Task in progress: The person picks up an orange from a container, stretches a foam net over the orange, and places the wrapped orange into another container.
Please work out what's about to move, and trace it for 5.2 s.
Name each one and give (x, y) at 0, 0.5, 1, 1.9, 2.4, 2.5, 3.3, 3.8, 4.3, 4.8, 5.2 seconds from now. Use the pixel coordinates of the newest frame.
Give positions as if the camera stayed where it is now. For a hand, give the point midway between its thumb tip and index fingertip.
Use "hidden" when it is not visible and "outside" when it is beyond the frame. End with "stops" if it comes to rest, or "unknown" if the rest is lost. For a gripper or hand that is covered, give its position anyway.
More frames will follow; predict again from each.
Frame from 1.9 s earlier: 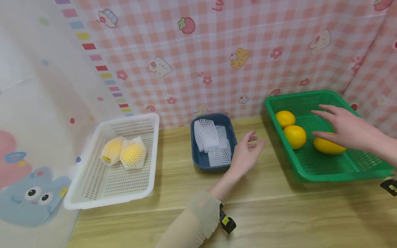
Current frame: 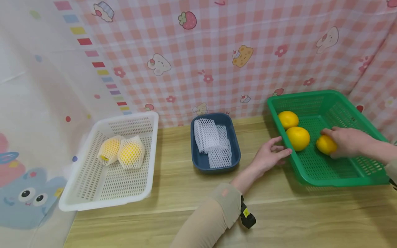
orange: (328, 144) (330, 141) (324, 137) (275, 193) (264, 196) stops
left hand: (282, 143) (283, 143) (283, 143) (282, 144) (282, 144) (282, 144) (277, 140) (252, 133) (210, 137) (191, 146) (192, 151)
right hand: (322, 143) (321, 142) (313, 138) (268, 189) (257, 192) (256, 192) (254, 193) (250, 193) (231, 161) (216, 146) (211, 145)

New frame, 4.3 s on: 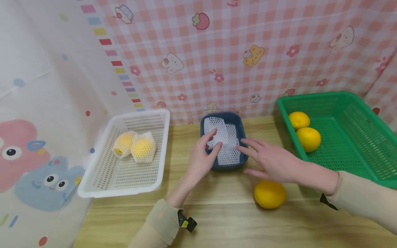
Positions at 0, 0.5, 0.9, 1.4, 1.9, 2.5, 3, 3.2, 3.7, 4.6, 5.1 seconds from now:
white foam net: (216, 132) (216, 132) (216, 132) (213, 133) (213, 133) (213, 132) (217, 127) (219, 127) (232, 136) (249, 166) (256, 179)
left hand: (218, 135) (200, 143) (201, 148) (201, 147) (202, 147) (202, 147) (201, 145) (201, 141) (208, 144) (229, 160) (240, 168)
right hand: (239, 158) (224, 144) (219, 143) (217, 144) (216, 142) (216, 136) (222, 119) (227, 119) (248, 129) (270, 163) (253, 167)

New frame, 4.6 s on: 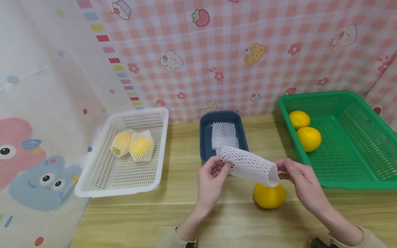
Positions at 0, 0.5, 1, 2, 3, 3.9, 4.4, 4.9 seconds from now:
white foam net: (249, 166) (256, 179) (254, 184) (267, 174) (270, 187) (273, 193) (271, 196) (264, 192)
left hand: (228, 160) (240, 168) (244, 169) (245, 165) (252, 173) (254, 173) (253, 187) (251, 189)
right hand: (270, 163) (253, 167) (250, 165) (262, 163) (282, 172) (281, 184) (274, 190) (265, 188)

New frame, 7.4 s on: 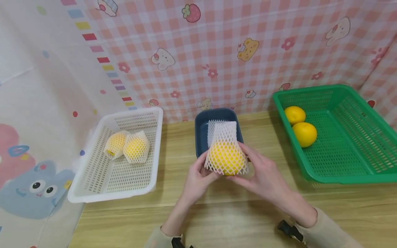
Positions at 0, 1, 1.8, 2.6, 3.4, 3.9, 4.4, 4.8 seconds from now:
orange: (226, 158) (232, 149) (224, 152) (216, 150) (202, 151) (182, 151) (139, 144) (116, 141)
white foam net: (226, 149) (231, 145) (225, 152) (217, 150) (203, 151) (183, 152) (142, 143) (119, 139)
left hand: (218, 156) (213, 154) (210, 151) (206, 147) (201, 150) (184, 148) (143, 142) (120, 140)
right hand: (231, 159) (236, 152) (232, 157) (225, 155) (212, 157) (195, 161) (174, 164) (159, 165)

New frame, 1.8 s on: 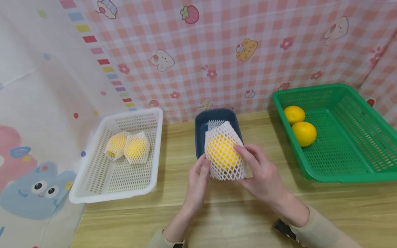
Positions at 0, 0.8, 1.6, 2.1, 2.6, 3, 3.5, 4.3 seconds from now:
orange: (223, 152) (216, 150) (202, 151) (182, 151) (140, 145) (117, 142) (113, 133) (138, 121)
white foam net: (225, 152) (217, 150) (203, 151) (183, 152) (142, 144) (119, 140) (116, 133) (141, 120)
left hand: (209, 151) (206, 147) (201, 150) (184, 149) (143, 143) (121, 140) (117, 132) (140, 121)
right hand: (231, 157) (225, 155) (211, 157) (195, 161) (174, 164) (160, 165) (155, 165) (154, 166)

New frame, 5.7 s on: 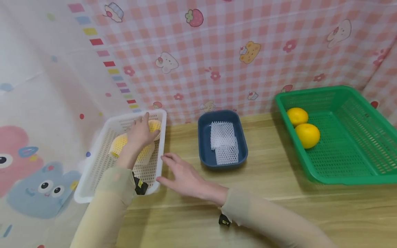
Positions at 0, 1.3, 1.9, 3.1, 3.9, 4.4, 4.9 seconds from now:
orange: (307, 136) (307, 136) (307, 136) (305, 135) (306, 139) (313, 136) (317, 141)
left hand: (155, 121) (203, 124) (248, 134) (290, 144) stops
right hand: (160, 165) (244, 143) (289, 123) (299, 134) (297, 140) (306, 137) (307, 141)

